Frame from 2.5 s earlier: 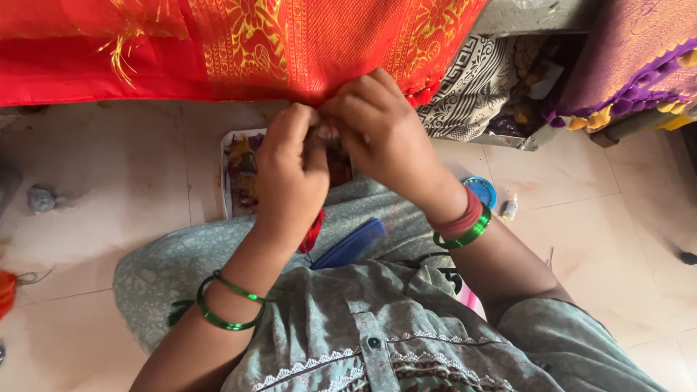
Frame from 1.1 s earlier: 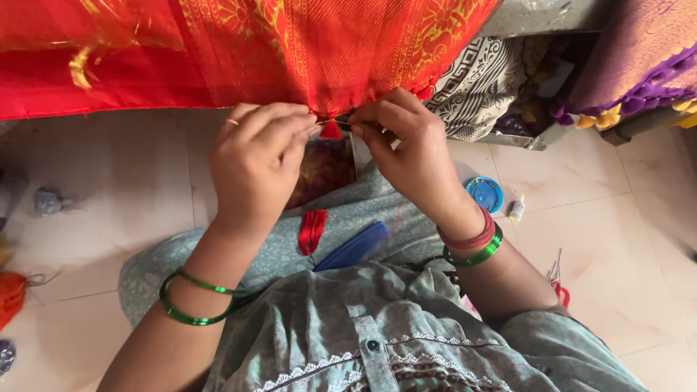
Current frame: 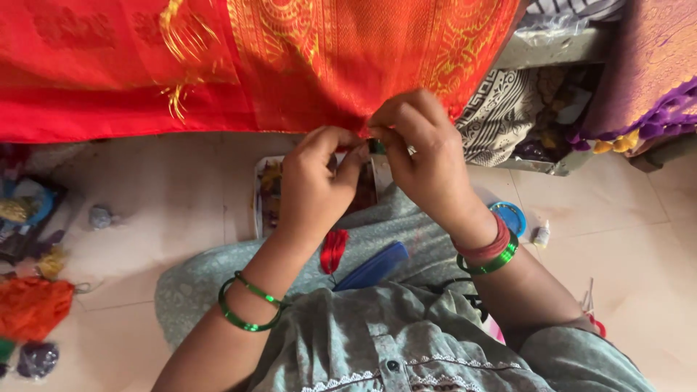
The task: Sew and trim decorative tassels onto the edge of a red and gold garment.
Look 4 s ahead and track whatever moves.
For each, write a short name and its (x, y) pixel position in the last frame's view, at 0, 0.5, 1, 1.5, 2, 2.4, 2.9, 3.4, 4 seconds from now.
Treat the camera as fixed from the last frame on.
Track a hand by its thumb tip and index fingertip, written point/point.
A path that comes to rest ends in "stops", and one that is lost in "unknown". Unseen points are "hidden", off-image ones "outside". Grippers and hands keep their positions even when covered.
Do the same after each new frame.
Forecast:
red and gold saree: (256, 60) (252, 29) (254, 36) (253, 37) (262, 49) (261, 57) (247, 49) (248, 37) (256, 57)
large black-handled scissors: hidden hidden hidden hidden hidden hidden hidden (489, 315) (460, 226)
left hand: (362, 148)/(358, 144) (350, 156)/(348, 154) (368, 159)/(364, 156) (369, 162)/(364, 158) (372, 165)/(368, 159) (352, 143)/(343, 148) (360, 177)/(359, 174) (359, 174)/(356, 171) (345, 151)/(338, 157)
right hand: (385, 135)/(375, 117) (372, 166)/(356, 145) (382, 168)/(378, 154) (393, 161)/(392, 155) (392, 161)/(384, 150) (403, 156)/(406, 151) (381, 200)/(371, 191) (466, 340)/(444, 316) (485, 294)/(489, 281)

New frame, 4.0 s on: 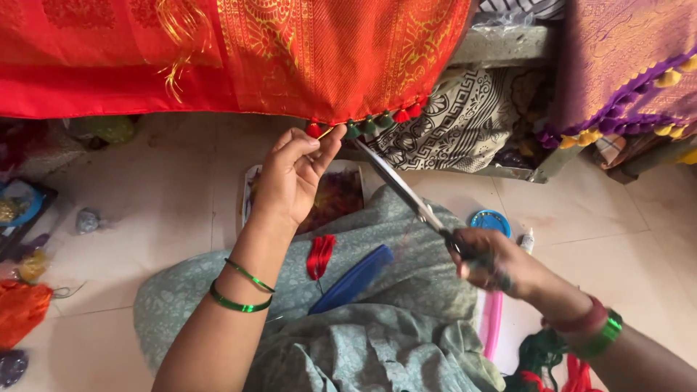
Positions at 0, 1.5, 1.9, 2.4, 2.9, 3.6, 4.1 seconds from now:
red and gold saree: (229, 54) (270, 90) (268, 94) (256, 73) (280, 59) (248, 34) (253, 44)
large black-handled scissors: (430, 218) (465, 175) (444, 174) (433, 236) (480, 201) (494, 158) (481, 163)
left hand: (313, 141)/(307, 146) (340, 126)/(344, 125) (337, 131)/(339, 131) (314, 100)/(346, 93) (363, 133)/(382, 130) (373, 108)/(386, 95) (362, 121)/(368, 111)
right hand: (455, 281)/(459, 269) (491, 211)/(495, 200) (468, 214)/(475, 195) (453, 280)/(464, 262) (472, 257)/(484, 243) (501, 230)/(523, 186) (481, 221)/(511, 182)

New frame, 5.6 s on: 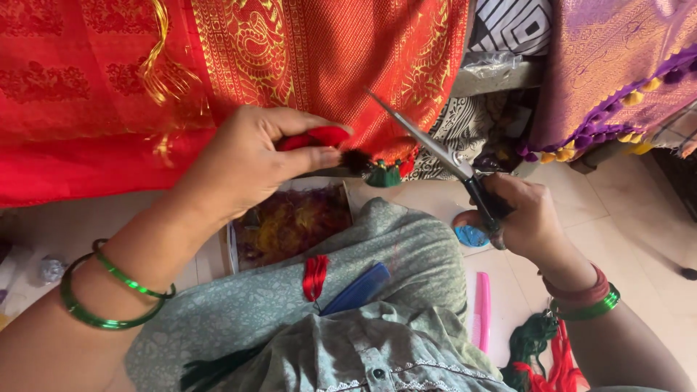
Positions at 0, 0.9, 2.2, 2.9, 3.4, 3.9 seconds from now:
red and gold saree: (218, 85) (202, 76) (218, 87) (231, 104) (220, 103) (218, 133)
large black-handled scissors: (457, 166) (425, 163) (422, 175) (421, 182) (474, 238) (409, 271)
left hand: (334, 155)/(344, 135) (319, 146)/(333, 135) (323, 145)/(336, 136) (342, 158)/(354, 151) (311, 190)/(309, 176) (329, 163)/(325, 150)
right hand: (456, 224)/(483, 201) (440, 231)/(468, 192) (433, 241)/(462, 206) (427, 243)/(461, 220) (453, 265)/(473, 267) (433, 263)/(448, 244)

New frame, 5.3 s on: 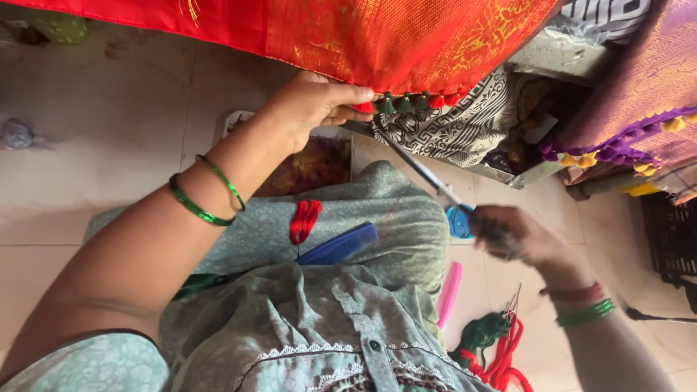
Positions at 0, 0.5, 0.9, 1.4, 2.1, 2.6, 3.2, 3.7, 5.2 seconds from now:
red and gold saree: (289, 30) (305, 20) (304, 20) (304, 17) (299, 14) (300, 18) (298, 18) (296, 19) outside
large black-handled scissors: (446, 194) (464, 159) (460, 154) (462, 158) (450, 163) (450, 161) (448, 161) (444, 164) (448, 206)
left hand: (366, 92)/(369, 94) (370, 100)/(373, 84) (371, 103)/(375, 90) (373, 102)/(374, 92) (368, 92)/(369, 86) (368, 94)/(370, 90) (366, 94)/(368, 94) (364, 93)/(367, 97) (337, 50)/(343, 54)
right hand: (479, 243)/(474, 236) (500, 203)/(501, 188) (491, 206)/(497, 184) (493, 209)/(499, 185) (478, 215)/(489, 198) (470, 214)/(479, 195) (470, 218)/(483, 201) (468, 220)/(477, 202) (453, 239)/(465, 220)

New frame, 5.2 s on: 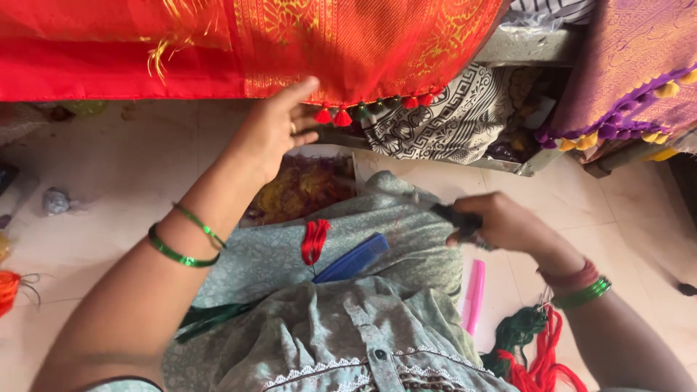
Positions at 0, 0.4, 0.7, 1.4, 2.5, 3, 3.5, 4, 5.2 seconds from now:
red and gold saree: (251, 46) (225, 13) (241, 18) outside outside outside outside outside (237, 0)
large black-handled scissors: (441, 211) (451, 332) (472, 391) (444, 351) (387, 271) (354, 254) (355, 248) (300, 230) (420, 274)
left hand: (307, 86)/(316, 87) (100, 31)/(115, 1) (150, 49)/(156, 20) outside outside unknown
right hand: (450, 242)/(460, 222) (448, 329)/(438, 312) (467, 370)/(446, 360) (463, 359)/(455, 343) (391, 308)/(403, 299) (380, 296)/(378, 287) (381, 289)/(387, 275) (345, 280)/(332, 280) (423, 322)/(433, 300)

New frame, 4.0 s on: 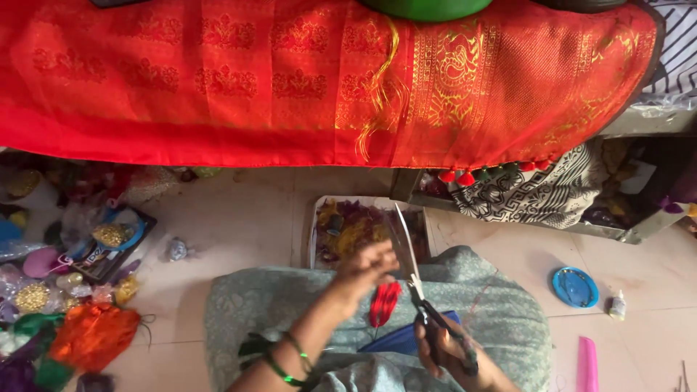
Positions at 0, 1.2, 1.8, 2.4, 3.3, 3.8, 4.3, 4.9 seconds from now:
red and gold saree: (338, 85) (377, 111) (366, 118) stops
large black-handled scissors: (417, 292) (520, 340) (532, 351) stops
red thread bundle on a needle: (383, 304) (383, 304) (383, 304) (391, 308) (397, 319) (426, 306) (454, 293) (444, 315)
left hand: (386, 256)/(392, 244) (452, 157)/(460, 157) (426, 237)/(416, 241) (344, 285)/(342, 289) (428, 332)/(422, 296) (441, 328)/(433, 275) (402, 301)/(392, 294) (428, 294)/(428, 291)
right hand: (440, 338)/(422, 336) outside/(528, 368) (438, 333)/(437, 316) (409, 340)/(404, 334) (424, 329)/(418, 315) (460, 298)/(454, 288) (469, 288)/(466, 284) (440, 324)/(444, 316)

